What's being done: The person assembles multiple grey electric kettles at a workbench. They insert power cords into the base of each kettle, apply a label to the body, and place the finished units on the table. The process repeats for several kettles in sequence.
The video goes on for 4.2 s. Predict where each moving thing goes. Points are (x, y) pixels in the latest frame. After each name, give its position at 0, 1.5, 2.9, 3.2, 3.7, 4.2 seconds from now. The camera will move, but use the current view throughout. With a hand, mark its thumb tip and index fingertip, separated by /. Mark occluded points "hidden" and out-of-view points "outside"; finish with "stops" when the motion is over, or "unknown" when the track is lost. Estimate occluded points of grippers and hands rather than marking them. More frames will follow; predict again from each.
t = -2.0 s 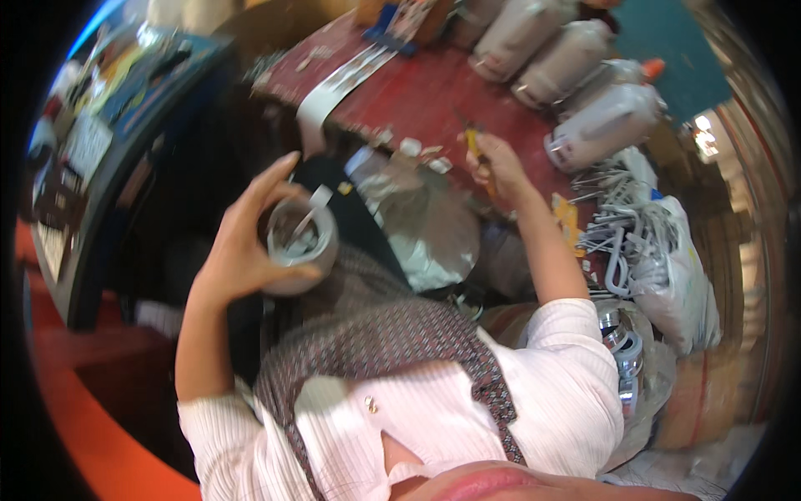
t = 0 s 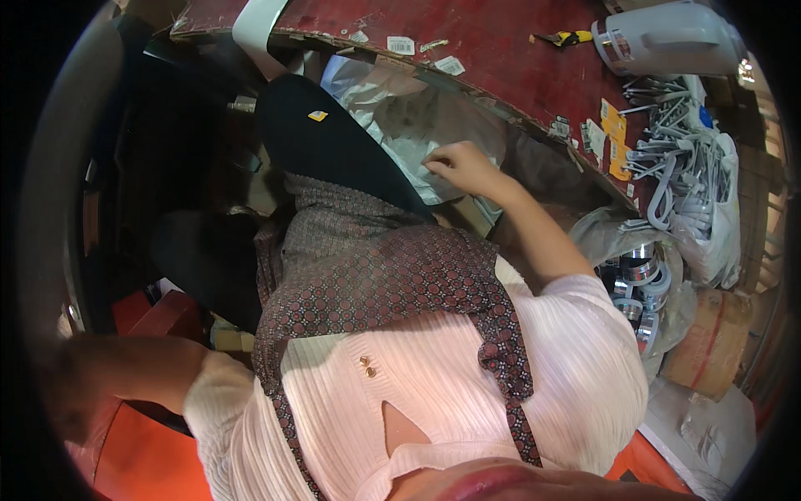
grey plastic kettle body: hidden (254, 289) (185, 291) (200, 214) hidden hidden
right hand: (433, 158)/(432, 151) (276, 288)/(250, 301) (365, 290)/(281, 305) (253, 158)/(220, 124) unknown

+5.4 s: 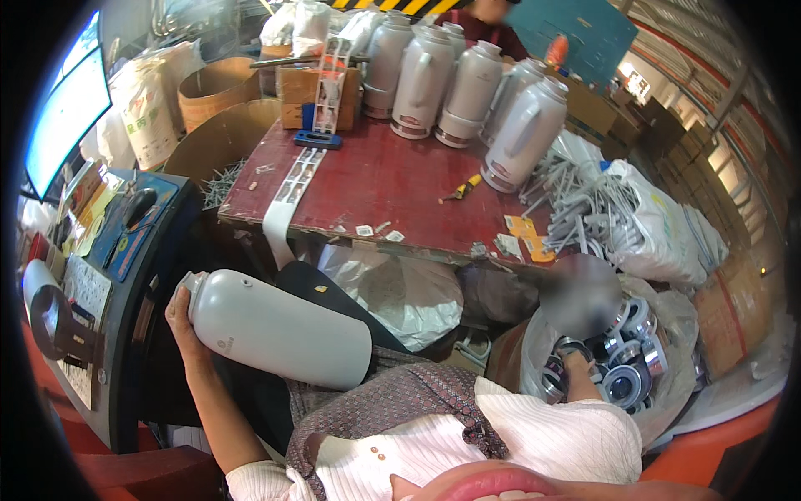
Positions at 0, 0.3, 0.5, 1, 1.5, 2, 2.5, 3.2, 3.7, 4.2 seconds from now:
grey plastic kettle body: (278, 329) (266, 347) (262, 356) (257, 362) (236, 355) (261, 316) (262, 330) (243, 346) (284, 275) (233, 310)
chrome and grey base ring: hidden hidden hidden (566, 292) (387, 350) (326, 266) (342, 301) (326, 291) (382, 244) (306, 290)
left hand: (180, 287)/(194, 276) (175, 331)/(188, 318) (168, 351)/(181, 336) (162, 365)/(174, 349) (155, 397)/(165, 373) (171, 371)/(188, 334) (171, 372)/(187, 335) (144, 404)/(147, 360) (130, 314)/(141, 281) (132, 327)/(143, 309)
right hand: (560, 355)/(572, 357) (545, 348)/(555, 347) (551, 354)/(564, 346) (542, 301)/(552, 280) (389, 361)/(368, 334) (323, 314)/(334, 246) (339, 356)/(347, 301) (329, 308)/(325, 257) (387, 269)/(382, 240) (514, 214)/(532, 199)

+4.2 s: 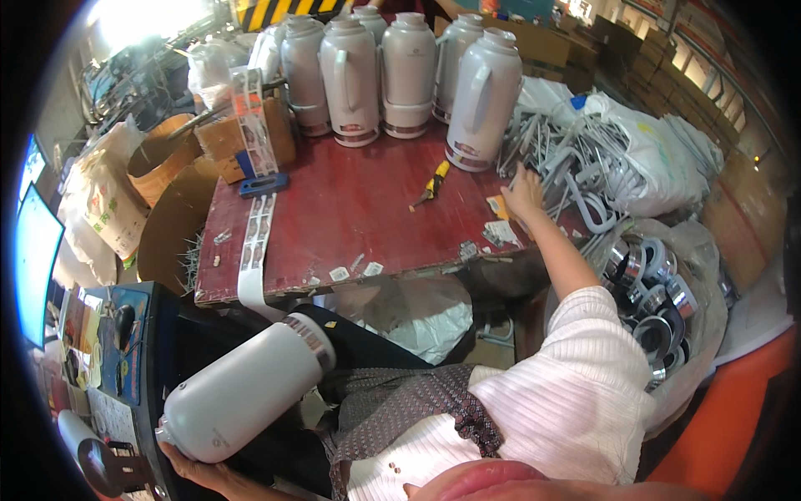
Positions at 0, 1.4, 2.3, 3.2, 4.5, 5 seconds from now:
grey plastic kettle body: (244, 391) (285, 427) (337, 374) (254, 328) (421, 95) (421, 95)
chrome and grey base ring: (308, 342) hidden hidden hidden (414, 161) (414, 161)
grey U-shaped carry handle: hidden (269, 354) (212, 337) (163, 378) hidden hidden
left hand: (163, 442)/(166, 419) (279, 431)/(268, 457) (231, 377)/(228, 358) (226, 390)/(195, 367) outside/(471, 483) outside/(481, 478)
right hand: (500, 185)/(514, 162) (254, 342)/(285, 366) (261, 388)/(244, 378) (303, 322)/(306, 338) unknown

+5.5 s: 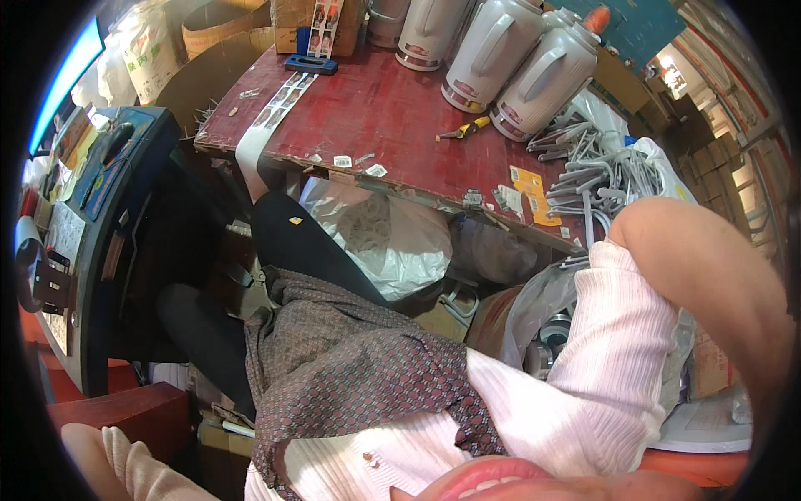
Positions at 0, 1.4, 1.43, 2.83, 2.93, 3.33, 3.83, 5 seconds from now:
grey plastic kettle body: hidden hidden hidden (298, 457) (282, 439) (173, 274) (222, 239) (199, 238)
grey plastic sprue stick: hidden hidden hidden hidden hidden (303, 360) (279, 321) hidden
left hand: (355, 446)/(394, 404) (220, 391)/(207, 386) (234, 410)/(219, 407) (299, 459)/(294, 463) (259, 427)/(253, 433) (243, 368)/(237, 355) (193, 277)/(197, 268) (159, 195)/(164, 210)
right hand: (660, 97)/(652, 81) (289, 126)/(287, 117) (290, 132)/(287, 122) (274, 176)/(267, 174) (265, 189)/(257, 188) (186, 188)/(178, 169) (174, 175)/(177, 126) (192, 175)/(192, 174)

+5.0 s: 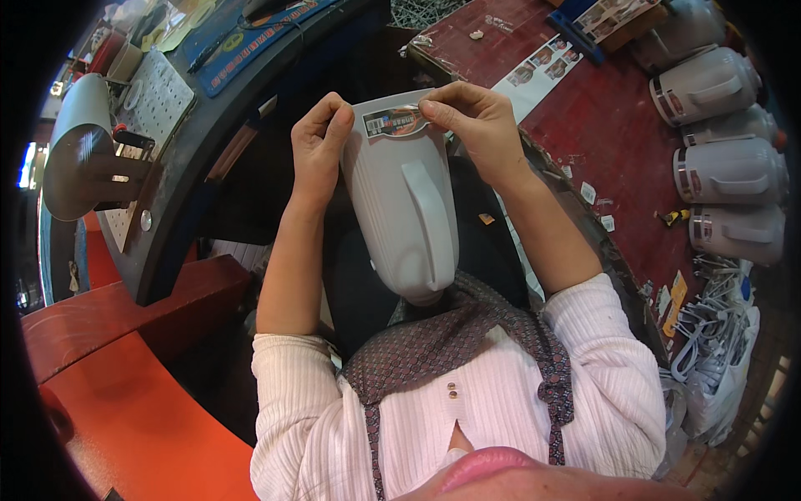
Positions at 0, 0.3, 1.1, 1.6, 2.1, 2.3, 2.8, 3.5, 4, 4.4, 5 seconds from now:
grey plastic kettle body: (403, 200) (407, 199) (450, 259) (407, 243) (455, 330) (455, 341) (479, 340) (470, 330) (467, 304) (449, 165) outside
yellow utility knife: (676, 217) (676, 217) (676, 217) (676, 202) (545, 273) (557, 283) (549, 284) (570, 338) (565, 350) (619, 235) (665, 205)
grey plastic sprue stick: hidden hidden (289, 359) (245, 174) (517, 303) (521, 326) (537, 324) (543, 351) (532, 358) hidden hidden
left hand: (356, 111)/(351, 128) (383, 118)/(363, 125) (323, 472)/(271, 455) (282, 211)/(218, 144) (490, 346)/(545, 176) (488, 359)/(566, 205) (513, 347)/(582, 238) (517, 357)/(563, 319) (519, 348)/(528, 343) (437, 109)/(419, 64) unknown
right hand: (423, 107)/(419, 102) (423, 110)/(421, 104) (527, 160)/(504, 167) (673, 200)/(679, 193) (557, 282)/(541, 263) (563, 281)/(553, 271) (549, 300)/(546, 283) (574, 347)/(585, 337) (536, 341)/(550, 359) (627, 240)/(613, 249) (544, 240)/(543, 237)

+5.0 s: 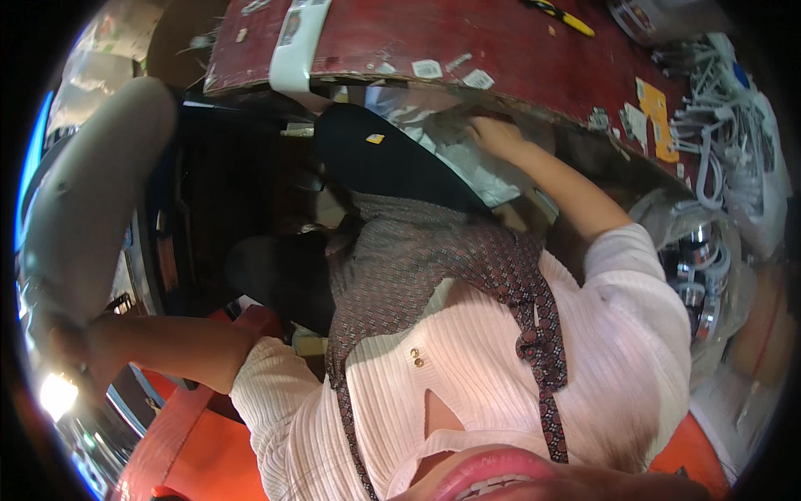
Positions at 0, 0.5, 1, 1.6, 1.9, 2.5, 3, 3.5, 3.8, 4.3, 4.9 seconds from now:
grey plastic kettle body: (90, 335) (90, 335) (90, 335) (90, 335) (90, 335) (90, 335) (90, 335) (90, 335) (90, 335) (91, 316) (141, 423)
grey plastic kettle body: (90, 207) (240, 268) (299, 282) (327, 308) (333, 289) (353, 274) (371, 278) (350, 362) (256, 328) hidden (100, 318)
small white sealing ring: hidden hidden (402, 157) (397, 157) (334, 163) (340, 244) (365, 257) hidden hidden hidden hidden
right hand: (473, 129)/(472, 126) (467, 116)/(467, 108) (384, 149)/(397, 138) (402, 176)/(403, 165) (359, 204)/(344, 186) (376, 254)/(364, 254) (408, 261)/(395, 258) (401, 359)/(377, 369) (392, 258)/(322, 282) (71, 184)/(67, 177) (100, 289)/(84, 284)

